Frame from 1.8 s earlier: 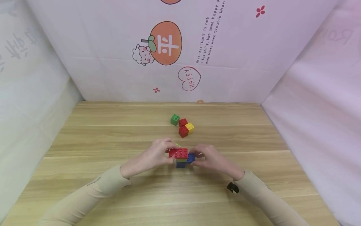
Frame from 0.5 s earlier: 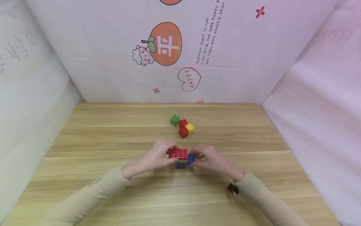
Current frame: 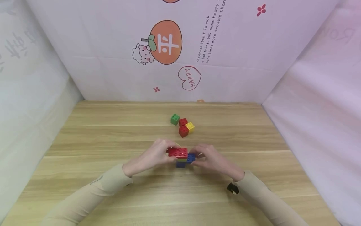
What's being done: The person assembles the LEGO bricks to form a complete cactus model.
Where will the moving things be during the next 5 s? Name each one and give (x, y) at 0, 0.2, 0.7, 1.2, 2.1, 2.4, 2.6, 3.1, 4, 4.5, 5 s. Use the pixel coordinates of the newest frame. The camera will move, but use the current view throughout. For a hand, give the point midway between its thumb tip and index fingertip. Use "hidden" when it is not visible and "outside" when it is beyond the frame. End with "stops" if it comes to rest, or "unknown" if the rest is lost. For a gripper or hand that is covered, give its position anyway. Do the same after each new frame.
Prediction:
left hand: (183, 155) (183, 155) (182, 155) (182, 155) (173, 130) (173, 126) (174, 123) (176, 119) (180, 119) (178, 118) (175, 119)

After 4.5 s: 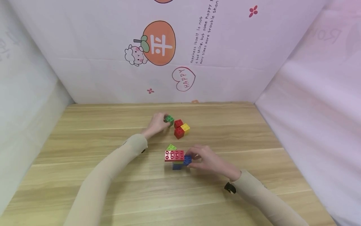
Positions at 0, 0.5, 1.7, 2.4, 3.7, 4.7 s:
green square LEGO brick: (169, 120) (166, 121) (163, 132) (163, 140) (163, 150) (165, 152)
left hand: (173, 120) (170, 120) (166, 131) (166, 139) (165, 149) (168, 151)

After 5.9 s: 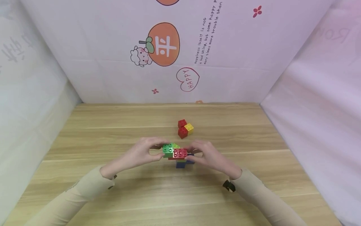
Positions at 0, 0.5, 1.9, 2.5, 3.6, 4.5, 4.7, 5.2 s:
long red LEGO brick: (178, 154) (178, 154) (178, 154) (178, 154) (178, 154) (170, 154) (169, 154) (165, 154)
blue and lime LEGO assembly: (183, 163) (184, 162) (183, 163) (184, 163) (183, 162) (176, 161) (175, 161) (172, 161)
green square LEGO brick: (168, 150) (168, 150) (168, 150) (169, 149) (169, 149) (159, 150) (159, 150) (155, 149)
left hand: (171, 150) (171, 149) (172, 150) (173, 151) (180, 155) (171, 156) (170, 156) (166, 156)
right hand: (188, 156) (188, 155) (188, 156) (188, 156) (188, 155) (189, 147) (187, 148) (182, 148)

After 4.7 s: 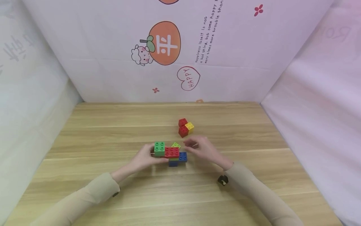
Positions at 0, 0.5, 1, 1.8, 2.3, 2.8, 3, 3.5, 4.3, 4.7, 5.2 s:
long red LEGO brick: (170, 153) (166, 152) (162, 152) (162, 152) (162, 152) (162, 152) (162, 152) (163, 151) stops
green square LEGO brick: (160, 149) (156, 148) (152, 148) (152, 148) (152, 148) (152, 148) (152, 148) (153, 147) (154, 145) stops
lime square LEGO brick: (176, 146) (176, 146) (176, 146) (176, 147) (176, 147) (179, 147) (181, 146) (184, 145) (184, 148) (183, 149) (182, 150)
right hand: (188, 146) (183, 147) (181, 148) (180, 149) (181, 150) (183, 149) (185, 149) (188, 146) (188, 149) (187, 151) (186, 151)

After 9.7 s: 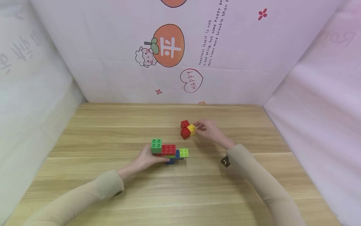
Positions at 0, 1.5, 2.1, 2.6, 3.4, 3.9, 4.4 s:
yellow square LEGO brick: (192, 129) (193, 131) (196, 134) (195, 137) (192, 141) (192, 143) (190, 146)
right hand: (198, 129) (198, 132) (201, 134) (200, 137) (196, 142) (197, 143) (196, 147)

